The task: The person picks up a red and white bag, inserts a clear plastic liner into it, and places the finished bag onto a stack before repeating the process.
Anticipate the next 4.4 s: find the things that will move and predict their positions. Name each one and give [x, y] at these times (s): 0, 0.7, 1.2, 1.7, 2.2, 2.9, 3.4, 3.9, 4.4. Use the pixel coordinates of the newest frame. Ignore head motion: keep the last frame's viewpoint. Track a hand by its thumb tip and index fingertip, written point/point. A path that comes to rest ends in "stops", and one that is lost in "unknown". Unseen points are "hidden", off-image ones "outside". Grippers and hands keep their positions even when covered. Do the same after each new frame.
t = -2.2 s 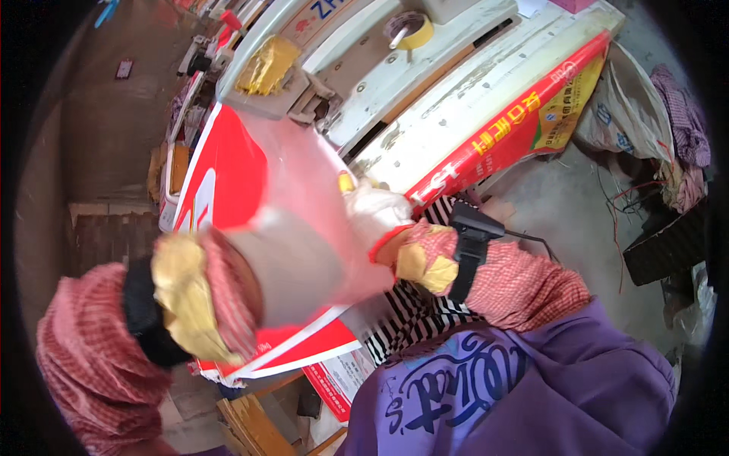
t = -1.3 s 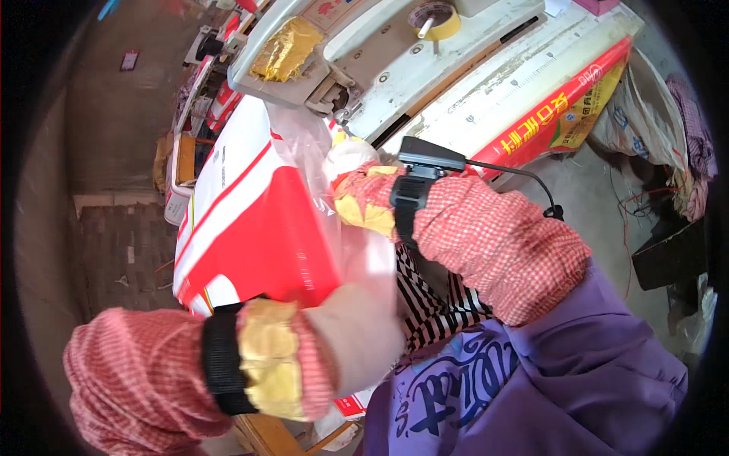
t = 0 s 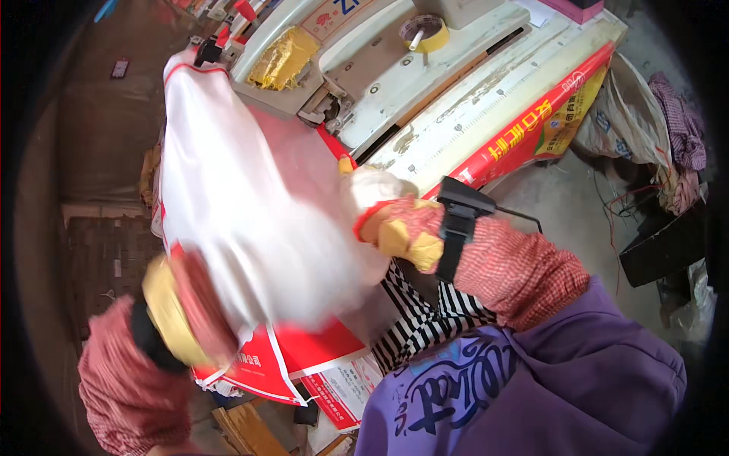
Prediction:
red and white woven bag: [251, 199] [203, 162] [170, 225] [213, 304] [249, 405] [332, 413] [365, 387] [300, 404] [300, 404]
clear plastic liner: hidden [338, 258] [338, 258] [338, 258] [338, 258] [338, 258] [338, 258] [338, 258] [327, 245]
left hand: [308, 253]/[307, 239] [289, 142]/[293, 147] [124, 345]/[111, 335] [248, 363]/[256, 350] [340, 440]/[339, 434] [425, 432]/[430, 430] [417, 420]/[419, 420] [337, 352]/[314, 349] [330, 296]/[322, 291]
right hand: [351, 181]/[360, 185] [315, 200]/[315, 162] [265, 234]/[267, 226] [300, 325]/[302, 332] [336, 293]/[325, 279] [356, 331]/[358, 329] [374, 407]/[375, 405] outside [387, 341]/[386, 336]

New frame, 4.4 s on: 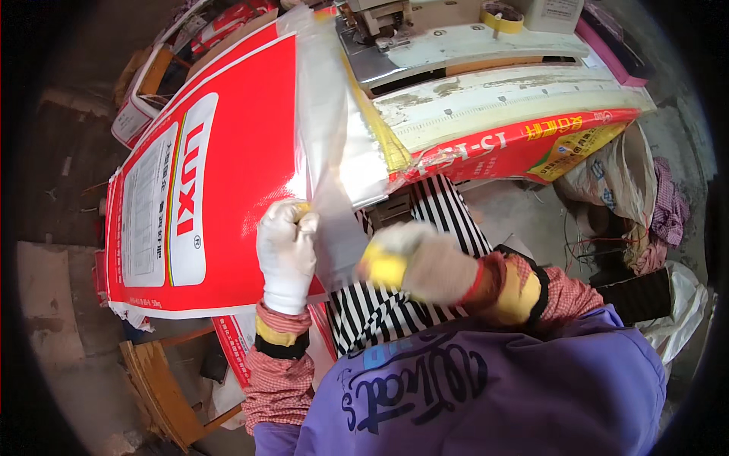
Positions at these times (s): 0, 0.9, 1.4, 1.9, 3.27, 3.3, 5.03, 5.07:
red and white woven bag: [205, 188] [205, 188] [205, 188] [188, 175] [227, 229] [226, 232] [242, 226] [241, 229]
clear plastic liner: [330, 154] [272, 190] [327, 171] [235, 169] [288, 108] [284, 111] [296, 93] [293, 97]
left hand: [308, 218]/[301, 208] [231, 235]/[230, 228] [328, 256]/[320, 244] [149, 183]/[156, 195] [259, 26]/[259, 7] [260, 37]/[259, 23] outside outside
right hand: [373, 287]/[372, 280] [337, 231]/[349, 230] [317, 166]/[322, 174] [317, 150]/[331, 144] [231, 101]/[209, 104] [229, 118]/[210, 119] [393, 130]/[399, 93] [387, 136]/[391, 99]

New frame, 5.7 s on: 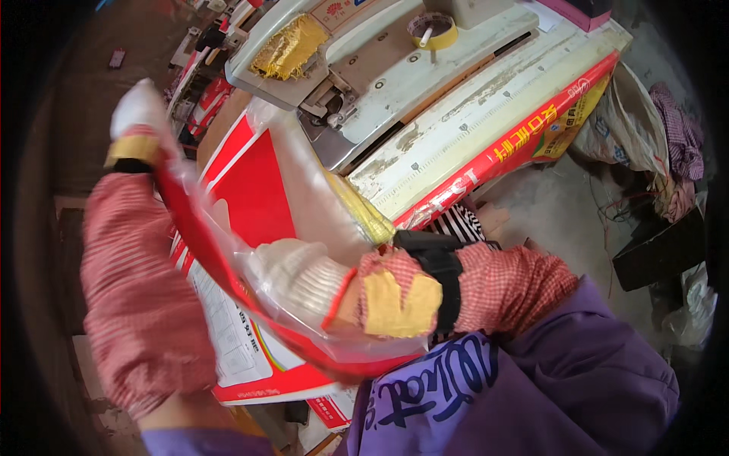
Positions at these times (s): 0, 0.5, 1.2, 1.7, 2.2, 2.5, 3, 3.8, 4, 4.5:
red and white woven bag: [245, 302] [320, 293] [315, 260] [264, 233] [240, 237] [222, 251] [228, 211] [208, 219] [204, 206] [228, 238]
clear plastic liner: [251, 274] [359, 217] [376, 209] [333, 211] [295, 214] [259, 219] [311, 209] [268, 171] [237, 201] [269, 203]
left hand: [156, 115]/[149, 106] [282, 137]/[282, 135] [282, 124]/[286, 117] [228, 129]/[222, 125] [290, 259]/[293, 258] [247, 343]/[236, 335] [327, 317]/[319, 317] [329, 313]/[314, 301] [230, 287]/[216, 264] [388, 350]/[388, 338]
right hand: [269, 287]/[267, 271] [443, 276]/[431, 269] [444, 274]/[441, 256] [308, 97]/[318, 100] [328, 160]/[324, 158] [323, 176]/[323, 163] [345, 202]/[342, 183] [312, 194]/[313, 185] [304, 218]/[300, 213] [343, 188]/[337, 196]

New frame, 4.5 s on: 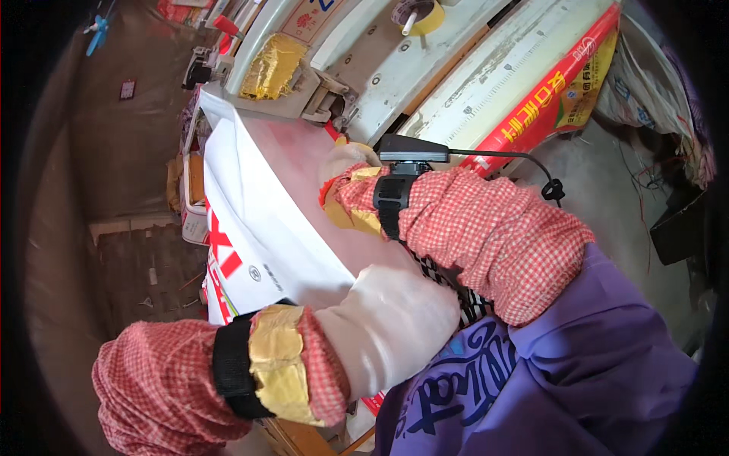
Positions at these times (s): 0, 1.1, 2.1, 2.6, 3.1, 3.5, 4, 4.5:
red and white woven bag: [268, 217] [227, 182] [244, 299] [287, 330] [310, 345] [318, 353] [373, 394] [383, 377]
clear plastic liner: [308, 182] [274, 120] [289, 268] hidden hidden hidden hidden hidden
left hand: [414, 331]/[416, 319] [325, 145]/[323, 148] [257, 352]/[270, 330] [328, 418]/[345, 404] [371, 415]/[382, 399] [372, 411]/[378, 399] [468, 414]/[472, 410] [451, 406]/[460, 407]
right hand: [386, 167]/[379, 175] [348, 159]/[346, 146] [320, 357]/[311, 347] [392, 213]/[371, 197] [395, 238]/[373, 227] [379, 241]/[369, 234] [385, 320]/[382, 314] [394, 313]/[384, 308]

